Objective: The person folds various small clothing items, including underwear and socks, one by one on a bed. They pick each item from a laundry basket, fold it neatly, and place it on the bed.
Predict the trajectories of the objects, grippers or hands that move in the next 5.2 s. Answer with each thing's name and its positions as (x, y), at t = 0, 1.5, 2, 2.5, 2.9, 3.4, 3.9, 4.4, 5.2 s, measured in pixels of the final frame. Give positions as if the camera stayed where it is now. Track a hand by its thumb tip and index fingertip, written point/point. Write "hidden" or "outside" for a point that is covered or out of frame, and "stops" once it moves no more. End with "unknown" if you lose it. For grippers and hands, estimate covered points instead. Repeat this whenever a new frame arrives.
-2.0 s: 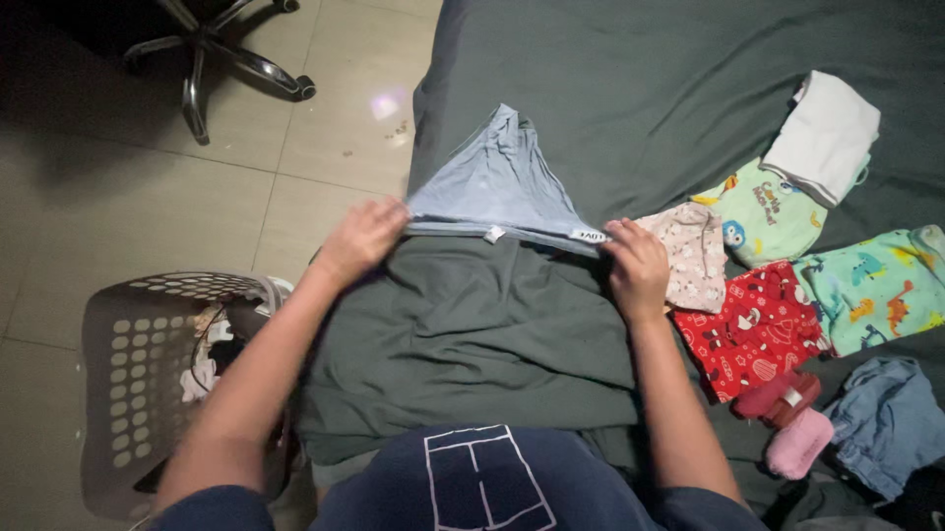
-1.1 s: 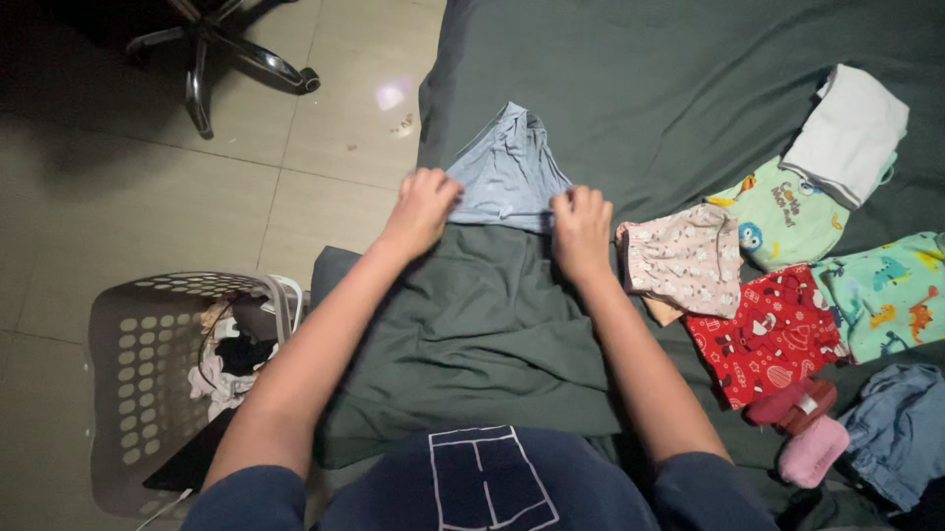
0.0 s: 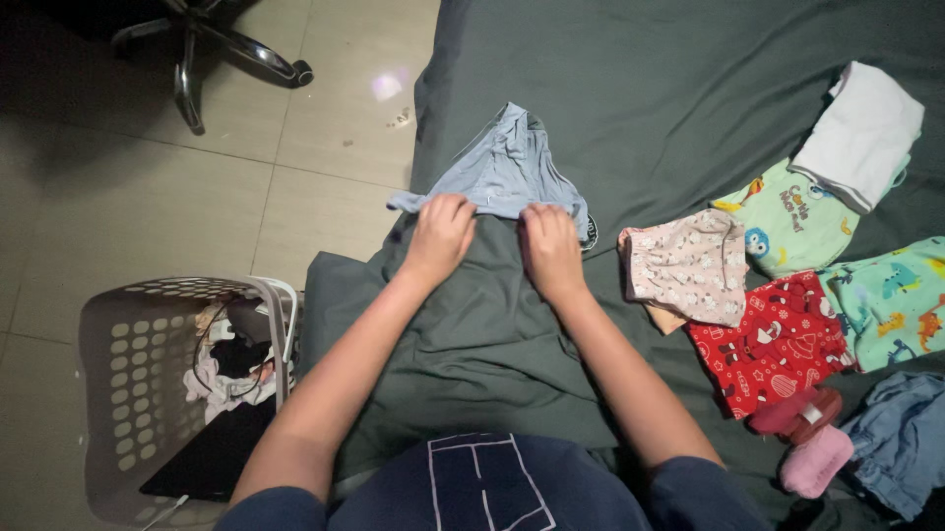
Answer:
light blue underwear: (505, 174) (506, 172) (507, 172) (500, 162) (506, 176) (481, 340) (495, 376) (471, 361) (510, 358)
left hand: (471, 226)/(472, 208) (485, 208)/(485, 193) (479, 196)/(483, 181) (475, 191)/(480, 174) (475, 198)/(486, 189) (436, 323)/(471, 318) (473, 384)/(472, 357) (455, 339)/(456, 307) (506, 416)/(532, 393)
right hand: (526, 231)/(526, 211) (524, 214)/(517, 195) (520, 205)/(527, 193) (533, 184)/(533, 167) (532, 211)/(526, 201) (532, 346)/(540, 325) (517, 404)/(530, 388) (482, 454)/(487, 417) (523, 344)/(529, 330)

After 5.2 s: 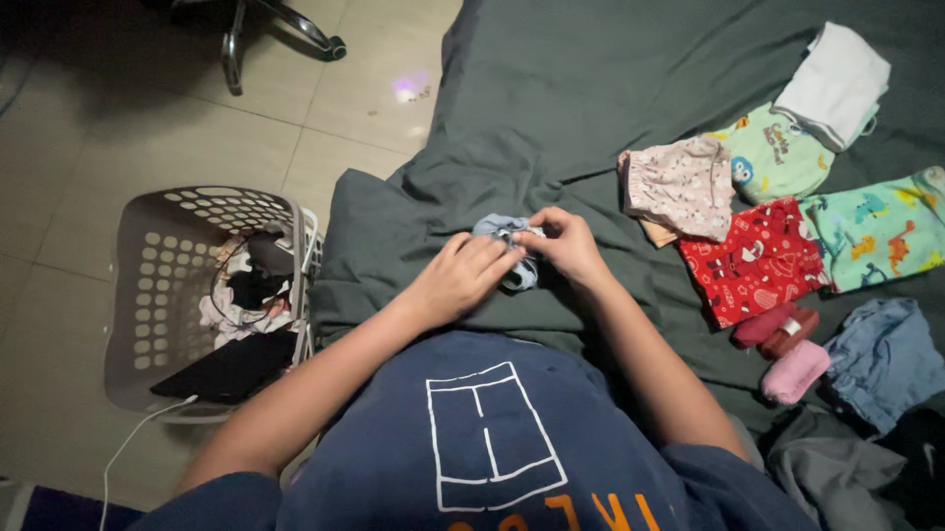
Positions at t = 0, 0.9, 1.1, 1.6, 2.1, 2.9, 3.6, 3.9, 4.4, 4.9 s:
light blue underwear: (505, 240) (503, 278) (507, 279) (505, 270) (504, 256) (512, 238) (516, 237) (504, 273) (502, 258) (495, 255)
left hand: (497, 278)/(519, 250) (492, 287)/(481, 272) (492, 292)/(482, 278) (492, 284)/(492, 261) (478, 251)/(486, 244) (481, 253)/(496, 231) (506, 258)/(498, 244) (479, 283)/(487, 265) (473, 251)/(470, 250) (467, 260)/(470, 241)
right hand: (518, 240)/(524, 232) (519, 281)/(529, 268) (518, 287)/(518, 261) (529, 280)/(526, 268) (519, 280)/(516, 253) (531, 247)/(535, 232) (531, 241)/(537, 231) (522, 292)/(522, 269) (526, 259)/(520, 246) (516, 282)/(516, 261)

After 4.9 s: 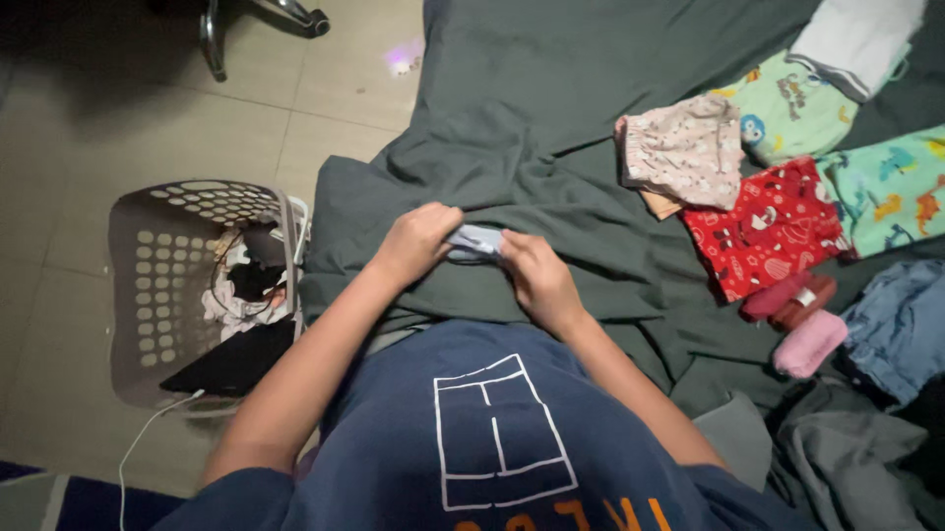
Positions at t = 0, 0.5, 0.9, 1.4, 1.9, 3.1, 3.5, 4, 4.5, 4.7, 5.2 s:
light blue underwear: (475, 243) (691, 241) (870, 311) (776, 357) stops
dark gray-brown bra: (264, 245) (264, 245) (264, 245) (264, 245) (264, 245) (295, 270) (245, 270) (211, 259) (507, 155) (701, 152) (888, 290)
left hand: (454, 243)/(455, 224) (557, 226)/(558, 223) (770, 332)/(777, 287) (335, 240)/(331, 244) (308, 316)/(308, 320) (321, 261)/(305, 277) (304, 307)/(306, 297) (284, 295)/(230, 238) (512, 150)/(527, 124) (607, 244)/(623, 130) (803, 253)/(818, 258)
right hand: (506, 265)/(503, 243) (642, 249)/(644, 236) (805, 333)/(817, 331) (455, 231)/(466, 230) (313, 297)/(311, 283) (312, 294)/(310, 279) (289, 265)/(303, 265) (305, 258)/(280, 238) (490, 189)/(512, 138) (668, 167)/(656, 157) (845, 282)/(845, 254)

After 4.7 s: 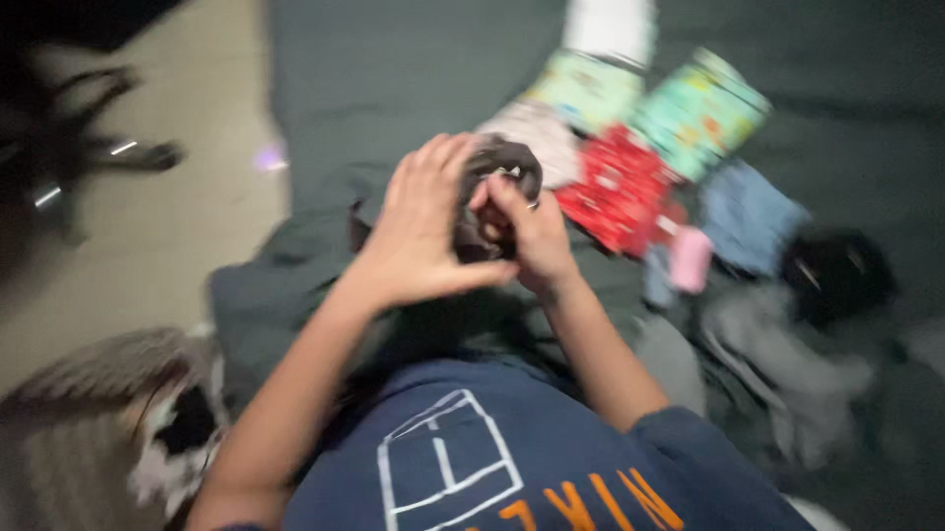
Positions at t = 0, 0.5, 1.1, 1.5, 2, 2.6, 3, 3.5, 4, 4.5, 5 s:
dark gray-brown bra: (499, 177) (690, 231) (700, 305) (696, 336) stops
white underwear: hidden hidden hidden hidden hidden (282, 386) (162, 377) (222, 350) (357, 315) (363, 288) (365, 260)
left hand: (484, 268)/(457, 170) (644, 218)/(655, 218) (680, 343)/(687, 300) (594, 278)/(608, 262) (238, 394)/(238, 398) (268, 390)/(272, 393) (191, 408)/(194, 399) (169, 370)/(155, 378) (341, 404)/(356, 356) (237, 346)/(248, 316) (274, 323)/(252, 269)
right hand: (506, 188)/(496, 182) (684, 230)/(678, 207) (714, 273)/(743, 277) (691, 257)/(756, 247) (236, 347)/(224, 331) (241, 369)/(237, 352) (216, 368)/(183, 338) (249, 297)/(254, 297) (387, 232)/(375, 247) (478, 216)/(464, 212) (470, 232)/(415, 178)

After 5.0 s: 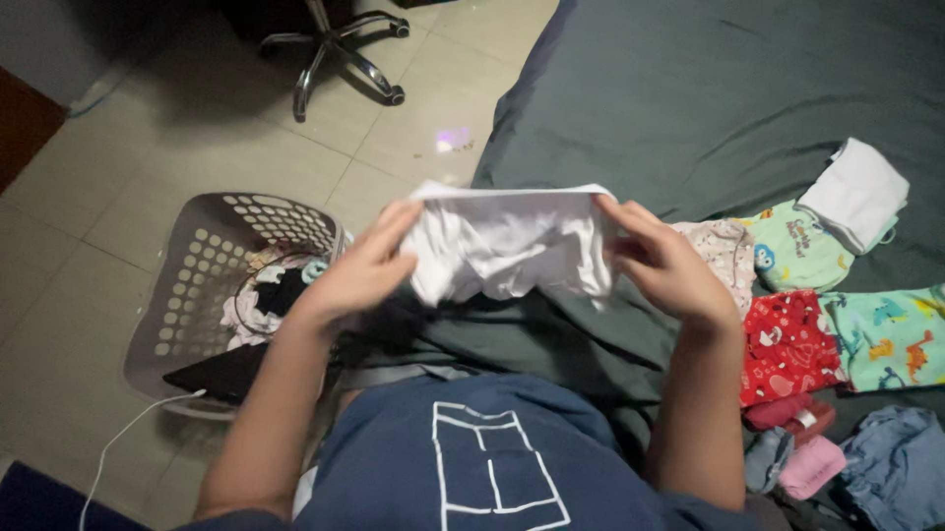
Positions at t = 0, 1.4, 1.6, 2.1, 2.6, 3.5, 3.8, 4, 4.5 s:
white underwear: (509, 243) (508, 220) (478, 263) (540, 158) (512, 244) (506, 254) (506, 247) stops
left hand: (412, 253)/(424, 203) (372, 233)/(391, 196) (368, 258)/(410, 241) (431, 199)/(419, 184) (426, 285)/(423, 273) (433, 278)/(430, 276) (475, 300)/(483, 280) (483, 297)/(488, 277) (480, 264)/(486, 259)
right hand: (608, 270)/(590, 200) (610, 240)/(614, 206) (589, 281)/(574, 281) (627, 190)/(660, 186) (600, 305)/(604, 300) (589, 289)/(596, 290) (541, 301)/(539, 286) (538, 295)/(536, 279) (551, 273)/(547, 266)

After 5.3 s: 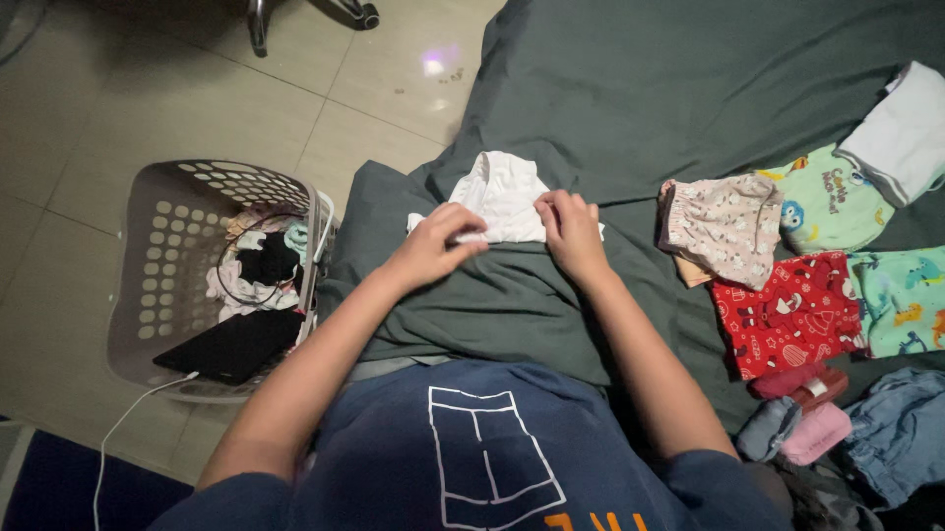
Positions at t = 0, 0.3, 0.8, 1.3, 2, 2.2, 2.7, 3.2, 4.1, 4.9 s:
white underwear: (505, 202) (503, 203) (501, 195) (498, 196) (498, 191) (507, 187) (472, 263) (466, 254) (494, 273) (525, 278)
left hand: (478, 240)/(479, 226) (476, 244)/(478, 228) (471, 215)/(479, 206) (480, 226)/(482, 211) (477, 219)/(482, 207) (476, 205)/(483, 198) (450, 236)/(467, 239) (457, 251)/(471, 213) (470, 259)/(494, 244) (507, 293)/(523, 278)
right hand: (540, 207)/(541, 207) (534, 248)/(536, 235) (542, 209)/(543, 197) (536, 211)/(540, 201) (536, 226)/(527, 214) (547, 221)/(526, 211) (519, 280)/(515, 256) (494, 273)/(495, 249) (513, 276)/(525, 264) (526, 263)/(541, 259)

